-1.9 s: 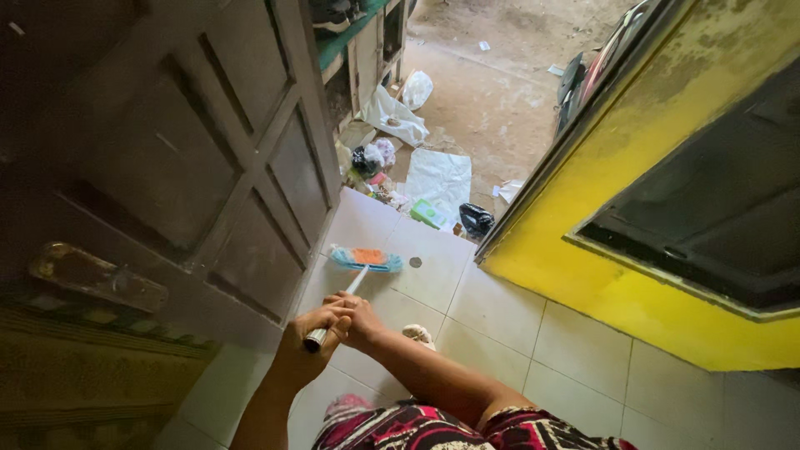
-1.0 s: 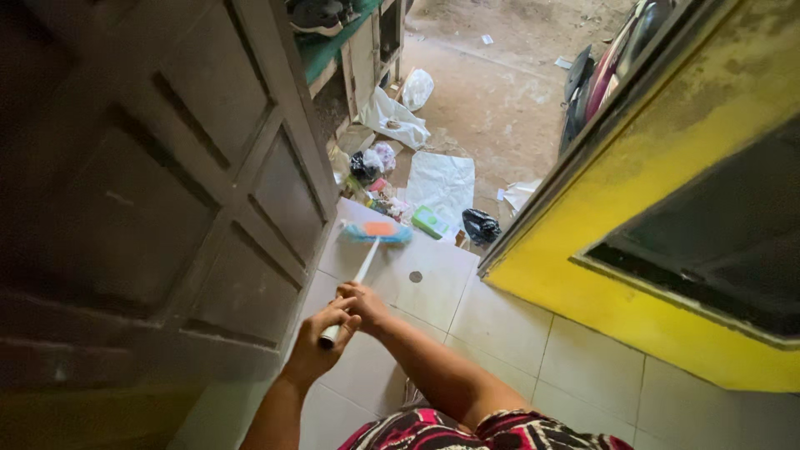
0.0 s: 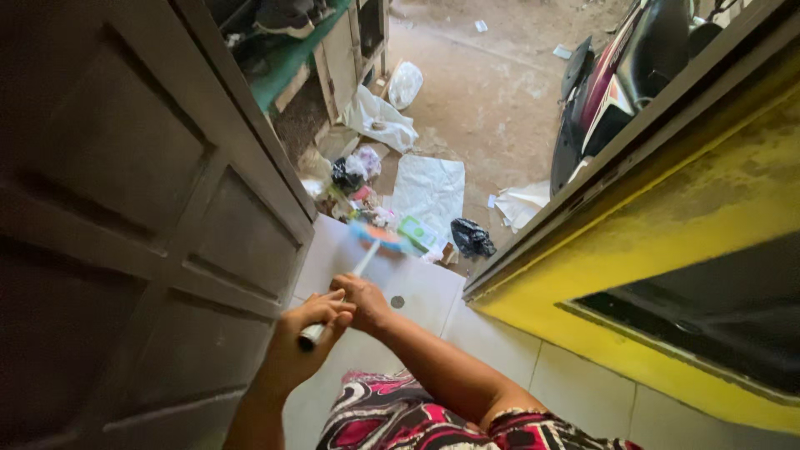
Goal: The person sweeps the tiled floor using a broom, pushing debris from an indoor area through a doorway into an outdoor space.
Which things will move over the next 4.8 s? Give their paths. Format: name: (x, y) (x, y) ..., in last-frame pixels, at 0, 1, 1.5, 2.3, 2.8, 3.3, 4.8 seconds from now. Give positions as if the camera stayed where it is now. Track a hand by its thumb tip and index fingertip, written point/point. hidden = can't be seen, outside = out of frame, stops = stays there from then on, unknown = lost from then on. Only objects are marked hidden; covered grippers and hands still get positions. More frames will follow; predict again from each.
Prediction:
blue and orange broom with white handle: (368, 257) (414, 256) (417, 269) (415, 288) (418, 253) (424, 274) (374, 277)
left hand: (347, 319)/(340, 323) (394, 317)/(389, 320) (389, 312)/(386, 317) (398, 320)/(381, 331) (408, 337)/(391, 340) (406, 321)/(389, 331) (365, 326)/(352, 342)
right hand: (333, 307)/(338, 294) (370, 297)/(377, 287) (367, 300)/(376, 291) (369, 323)/(365, 298) (379, 291)/(387, 285) (379, 299)/(387, 296) (343, 319)/(342, 303)

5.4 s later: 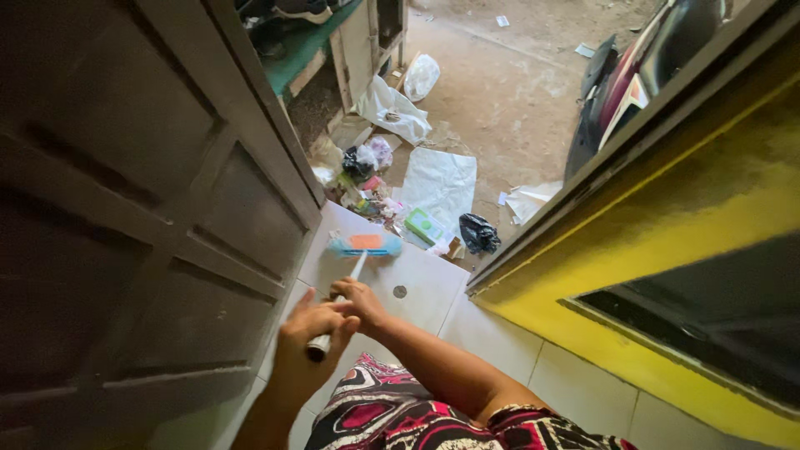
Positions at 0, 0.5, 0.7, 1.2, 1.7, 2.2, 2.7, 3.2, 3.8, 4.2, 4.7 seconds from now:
blue and orange broom with white handle: (358, 266) (359, 233) (351, 262) (354, 250) (379, 244) (393, 264) (416, 283) (416, 276) (403, 390) (420, 402) outside
left hand: (350, 320)/(342, 333) (327, 321)/(322, 330) (327, 320)/(321, 329) (323, 342)/(305, 357) (376, 344)/(361, 350) (374, 324)/(364, 333) (369, 340)/(355, 352) (386, 383)/(378, 382) outside outside outside
right hand: (334, 305)/(334, 293) (326, 282)/(330, 271) (318, 302)/(325, 285) (317, 302)/(326, 289) (349, 288)/(357, 281) (353, 296)/(361, 288) (355, 300)/(368, 301) (367, 305)/(378, 304) (362, 415)/(359, 406) (376, 426)/(375, 419) outside

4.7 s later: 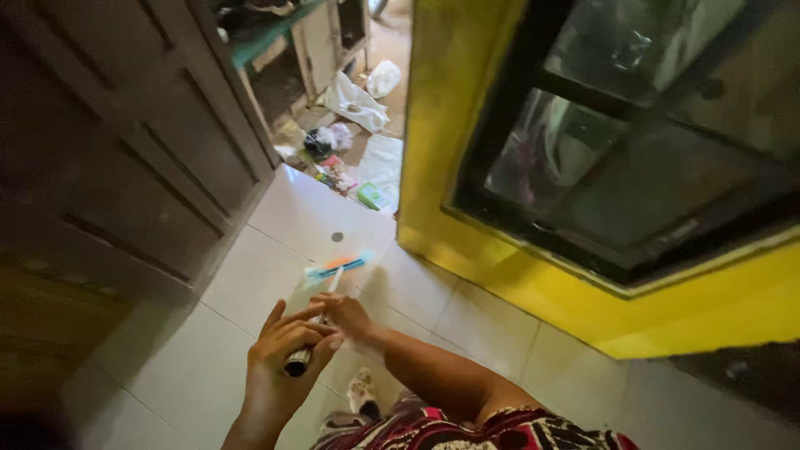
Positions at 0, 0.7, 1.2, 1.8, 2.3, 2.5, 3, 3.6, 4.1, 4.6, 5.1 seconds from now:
blue and orange broom with white handle: (335, 283) (378, 327) (371, 335) (292, 447) (227, 449) (222, 424) (191, 311) (146, 326) (75, 420) (49, 411) (114, 309)
left hand: (338, 340)/(330, 344) (388, 404)/(380, 403) (352, 403)/(348, 407) outside outside outside (77, 415)/(85, 412) (20, 448)/(25, 442) outside outside (6, 385)/(18, 374)
right hand: (314, 323)/(313, 312) (339, 367)/(342, 364) (326, 375)/(328, 366) outside outside outside (176, 366)/(182, 352) (144, 369)/(146, 361) (70, 441)/(80, 429) (60, 437)/(68, 419) (119, 349)/(119, 335)

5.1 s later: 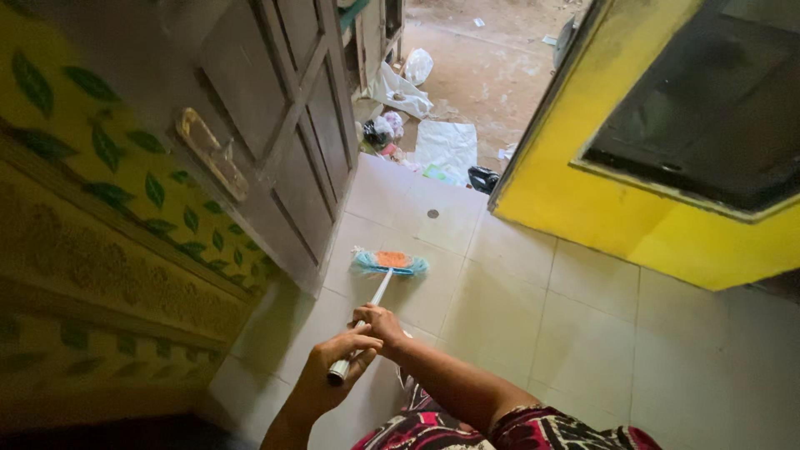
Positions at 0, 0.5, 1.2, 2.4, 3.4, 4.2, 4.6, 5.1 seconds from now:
blue and orange broom with white handle: (381, 289) (376, 208) (390, 137) (391, 107) (454, 45) (468, 45) (495, 10) (505, 43)
left hand: (371, 354)/(374, 344) (357, 242)/(358, 236) (381, 152)/(381, 148) (381, 133)/(380, 132) (463, 35)/(458, 39) (489, 21)/(487, 24) outside outside
right hand: (359, 335)/(355, 322) (349, 255)/(351, 246) (370, 172)/(368, 174) (370, 144)/(367, 150) (421, 87)/(424, 83) (437, 96)/(438, 95) (452, 60)/(455, 61) (455, 89)/(458, 89)

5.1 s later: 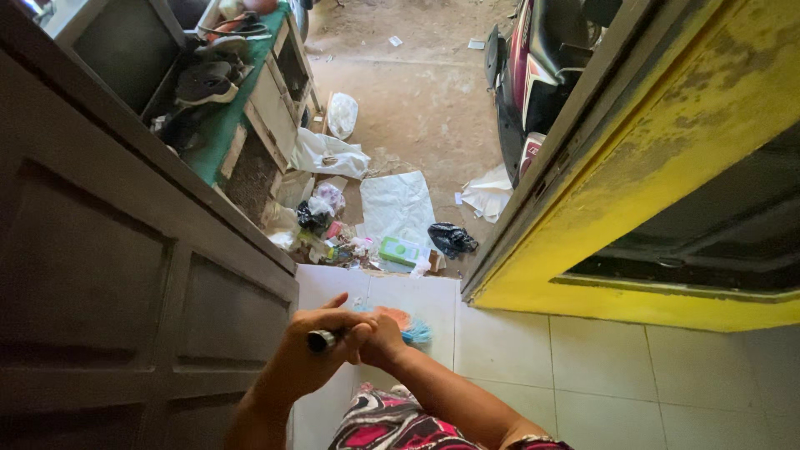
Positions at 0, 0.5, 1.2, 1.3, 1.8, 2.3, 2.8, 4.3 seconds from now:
blue and orange broom with white handle: (392, 320) (385, 255) (419, 263) (418, 260) (406, 271) (367, 303) (333, 302) (346, 293)
left hand: (365, 334)/(371, 326) (373, 350)/(376, 340) (420, 347)/(419, 339) (403, 347)/(406, 338) (400, 354)/(400, 347) (363, 357)/(362, 349) (319, 371)/(318, 360) (342, 359)/(343, 347)
right hand: (348, 350)/(353, 345) (347, 293)/(363, 293) (387, 296)/(399, 297) (379, 295)/(394, 298) (374, 303)/(385, 303) (348, 338)/(348, 329) (311, 341)/(315, 336) (326, 332)/(329, 322)

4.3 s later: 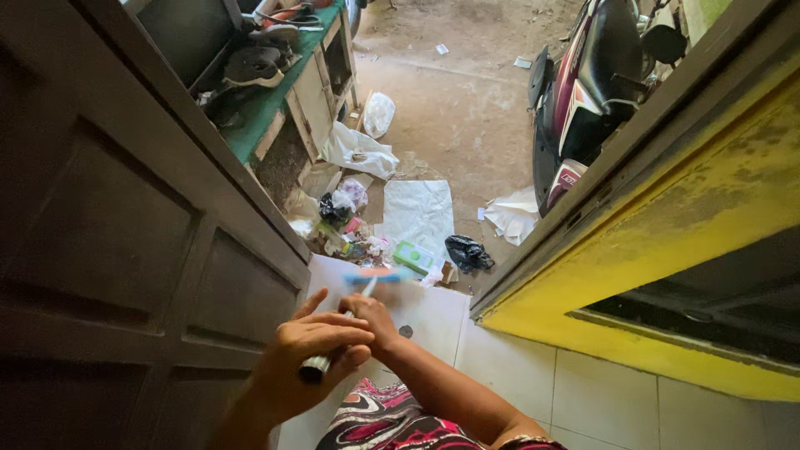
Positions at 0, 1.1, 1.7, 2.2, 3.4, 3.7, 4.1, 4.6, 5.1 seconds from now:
blue and orange broom with white handle: (369, 288) (374, 288) (385, 300) (396, 254) (404, 257) (402, 251) (399, 246) (391, 289) (346, 356)
left hand: (364, 353)/(367, 340) (384, 341)/(387, 334) (376, 344)/(379, 334) (405, 356)/(407, 348) (408, 361)/(411, 350) (408, 361)/(412, 351) (408, 360)/(409, 350) (401, 361)/(400, 353) outside/(331, 430)
right hand: (341, 322)/(345, 313) (354, 326)/(359, 316) (353, 333)/(354, 320) (374, 285)/(384, 285) (378, 288)/(388, 291) (379, 288)/(387, 290) (376, 283)/(383, 282) (373, 327)/(375, 321) (327, 384)/(332, 370)

